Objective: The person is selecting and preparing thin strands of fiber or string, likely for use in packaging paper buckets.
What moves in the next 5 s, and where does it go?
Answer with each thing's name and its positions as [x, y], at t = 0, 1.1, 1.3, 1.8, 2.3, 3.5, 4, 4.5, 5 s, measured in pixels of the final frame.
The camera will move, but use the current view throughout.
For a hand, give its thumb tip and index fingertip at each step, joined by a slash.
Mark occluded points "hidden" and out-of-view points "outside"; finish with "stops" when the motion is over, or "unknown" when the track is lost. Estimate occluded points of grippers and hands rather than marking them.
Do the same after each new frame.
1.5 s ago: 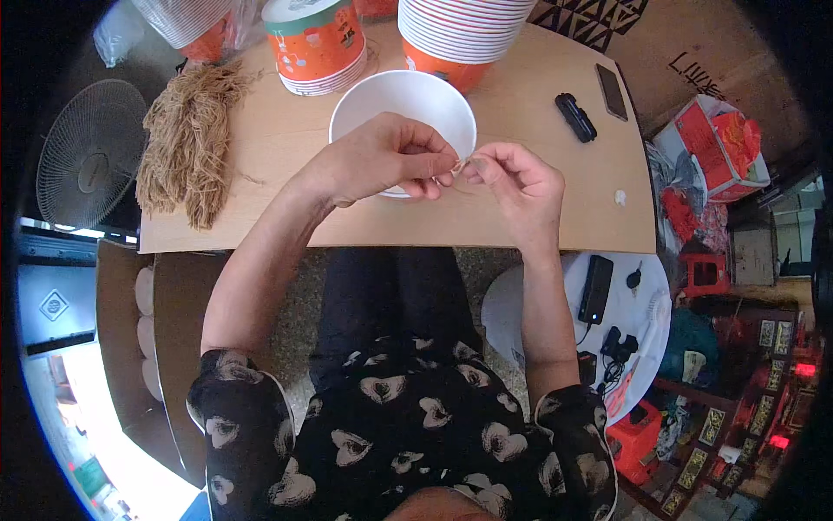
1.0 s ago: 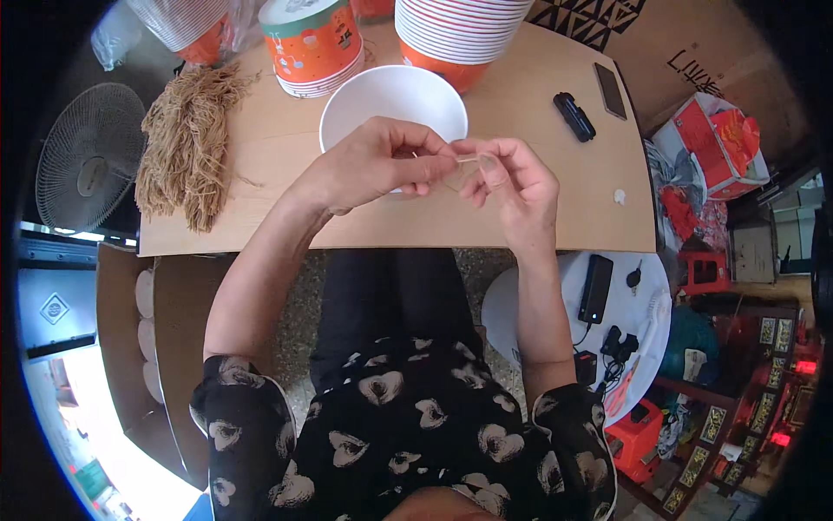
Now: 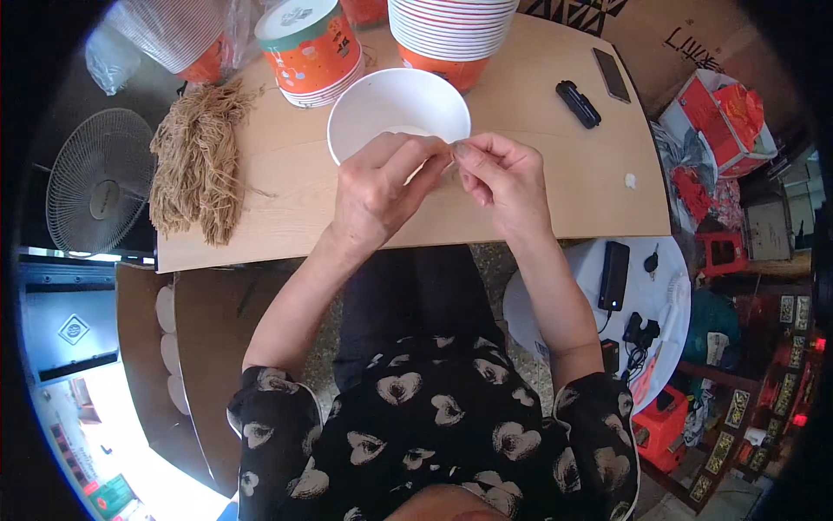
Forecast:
orange paper bucket with white interior: [398, 124] [398, 129] [389, 130] [384, 133] stops
left hand: [438, 166]/[443, 151] [431, 152]/[420, 134] [435, 157]/[431, 142] [431, 157]/[434, 136] [435, 161]/[428, 136] [434, 163]/[430, 135] [435, 165]/[433, 139] [437, 169]/[439, 144] [438, 174]/[443, 149]
right hand: [462, 146]/[456, 153] [467, 148]/[455, 151] [469, 137]/[459, 131] [456, 162]/[455, 139] [452, 164]/[451, 148] [458, 160]/[459, 157] [458, 164]/[458, 161] [456, 168]/[459, 163] [460, 170]/[463, 168]

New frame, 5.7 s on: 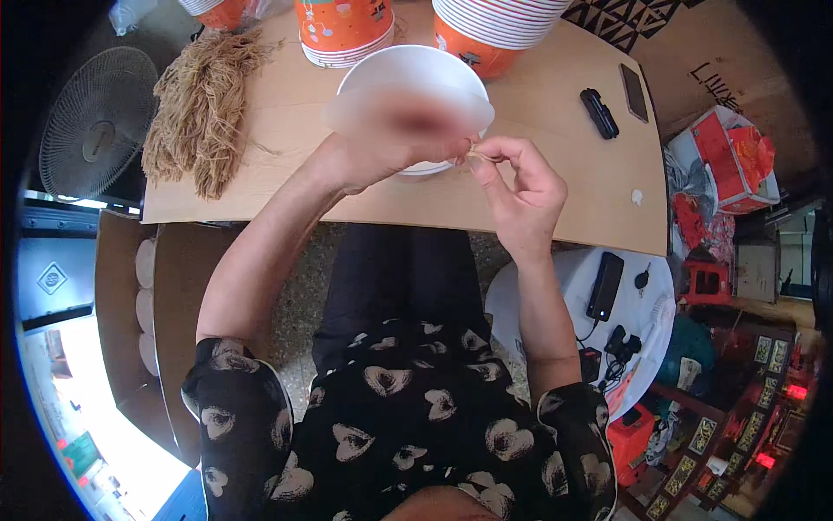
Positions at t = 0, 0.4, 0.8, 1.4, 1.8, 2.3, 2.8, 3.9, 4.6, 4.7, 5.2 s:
right hand: [475, 157]/[480, 151] [486, 151]/[477, 145] [477, 159]/[475, 147] [473, 159]/[476, 151] [475, 159]/[476, 146] [480, 156]/[481, 148] [488, 153]/[481, 140] [486, 149]/[476, 136] [488, 147]/[481, 143] [492, 146]/[483, 145] [500, 140]/[489, 138]

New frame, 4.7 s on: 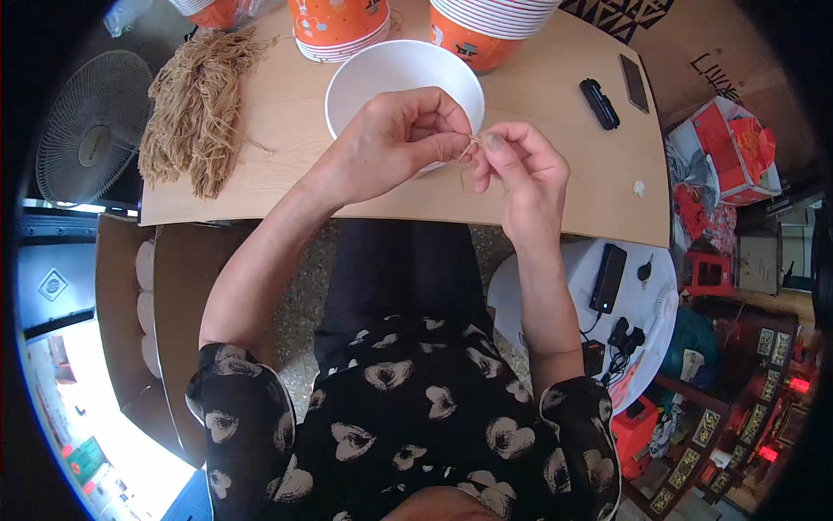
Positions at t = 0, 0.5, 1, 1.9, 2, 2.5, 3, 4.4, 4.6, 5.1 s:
orange paper bucket with white interior: [405, 104] [405, 107] [406, 107] [411, 111] [424, 110] [422, 110] [430, 110] [415, 92] [394, 123] [370, 118]
thin tan twine strand: [471, 143] [473, 142] [480, 142] [477, 132] [498, 140] [508, 124] [517, 124] [457, 189] [459, 208] [439, 169]
left hand: [460, 143]/[462, 137] [462, 137]/[468, 134] [464, 156]/[477, 139] [473, 135]/[474, 136] [475, 139]/[479, 138] [461, 158]/[465, 154] [467, 181]/[459, 161] [345, 94]/[344, 69] [350, 81]/[357, 65] [360, 41]/[365, 27]
right hand: [492, 137]/[482, 136] [499, 131]/[488, 129] [504, 120]/[494, 130] [492, 131]/[494, 130] [504, 142]/[507, 141] [547, 96]/[543, 93] [567, 85]/[563, 83] [540, 223]/[541, 218] [557, 241]/[559, 239] [542, 255]/[546, 246]

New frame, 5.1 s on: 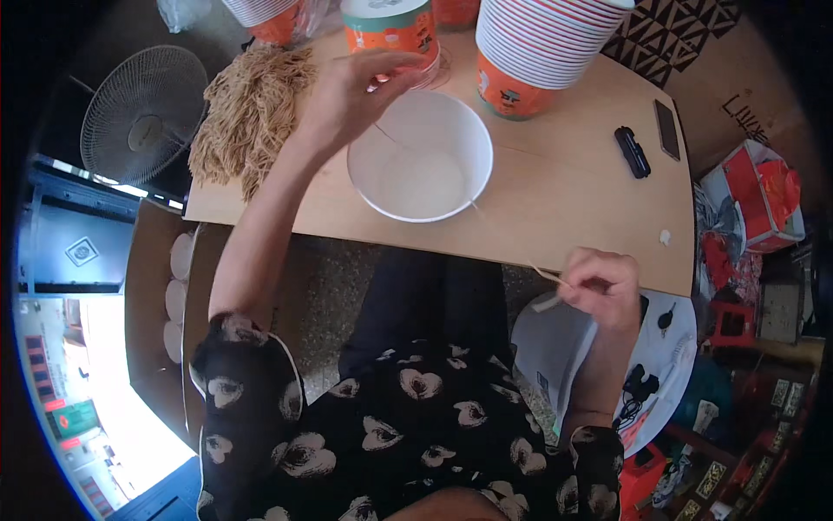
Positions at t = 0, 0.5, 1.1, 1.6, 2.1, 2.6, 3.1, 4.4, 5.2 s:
orange paper bucket with white interior: [420, 155] [420, 155] [420, 155] [433, 162] [418, 165] [414, 163] [414, 163] [414, 163] [413, 214]
thin tan twine strand: [479, 212] [459, 222] [445, 245] [472, 242] [493, 210] [470, 239] [460, 261] [514, 179] [478, 62]
left hand: [417, 85]/[422, 71] [481, 317]/[485, 288] [457, 317]/[454, 306] [453, 290]/[448, 277] [434, 260]/[431, 241] [462, 244]/[457, 237] [450, 237]/[451, 226] [354, 170]/[359, 108] [391, 153]/[389, 137]
right hand: [563, 300]/[567, 292] [492, 301]/[494, 291] [462, 319]/[466, 286] [474, 299]/[475, 292] [503, 235]/[497, 225] [472, 261]/[473, 241] [491, 256]/[494, 253] [579, 173]/[568, 145] outside

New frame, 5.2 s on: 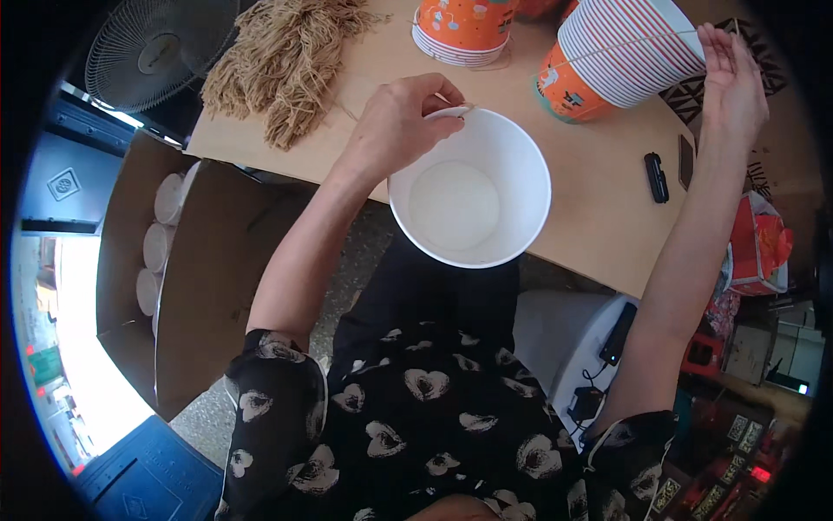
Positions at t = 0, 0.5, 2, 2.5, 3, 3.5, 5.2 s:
orange paper bucket with white interior: [469, 188] [479, 184] [469, 166] [489, 144] [469, 147] [463, 142] [457, 123]
thin tan twine strand: [573, 60] [593, 63] [631, 104] [575, 157] [499, 210] [489, 203] [531, 169]
left hand: [457, 120]/[455, 103] [480, 90]/[468, 103] [466, 94]/[460, 89] [494, 208]/[503, 159] [478, 203]/[487, 178] [477, 206]/[487, 179] [522, 171]/[526, 163]

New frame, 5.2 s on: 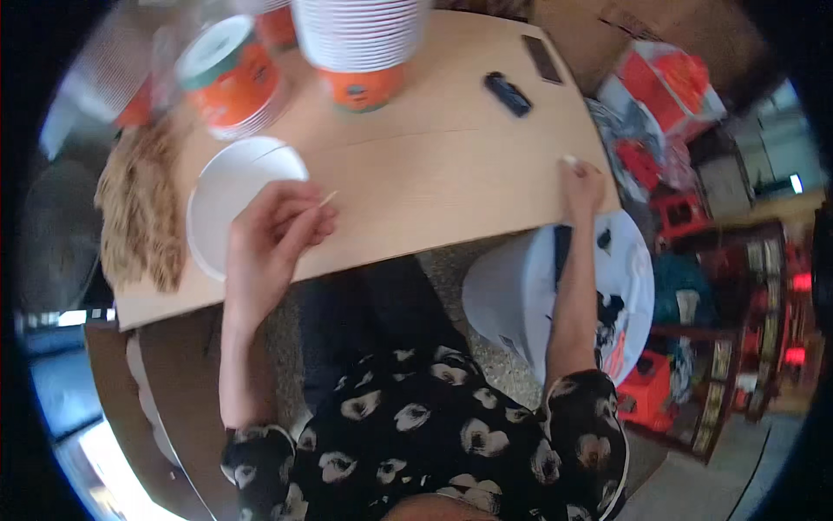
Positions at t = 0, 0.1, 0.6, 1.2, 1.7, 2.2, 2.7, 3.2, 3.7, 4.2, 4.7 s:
orange paper bucket with white interior: [247, 206] [247, 206] [247, 206] [247, 206] [247, 206] [244, 206] [228, 208] [219, 196] stops
thin tan twine strand: [323, 201] [335, 196] [337, 212] [329, 200] [304, 188] [279, 169] [286, 170] [308, 171] [313, 181] [314, 174] [321, 164]
left hand: [313, 211]/[316, 198] [321, 205]/[325, 193] [325, 217]/[318, 199] [324, 209]/[327, 209] [303, 202]/[313, 204] [276, 182]/[286, 176] [286, 186]/[294, 183] [287, 173]/[296, 169] [299, 174]/[310, 165] [312, 187]/[313, 164] [311, 185]/[321, 183]
right hand: [567, 164]/[579, 163] [581, 166]/[587, 163] [357, 215]/[340, 182] [325, 184]/[352, 192] [358, 148]/[349, 145] [311, 229]/[302, 170] [309, 224]/[312, 204] [334, 202]/[331, 189] [325, 185]/[327, 174] [323, 171]/[319, 160] [334, 148]/[334, 145]

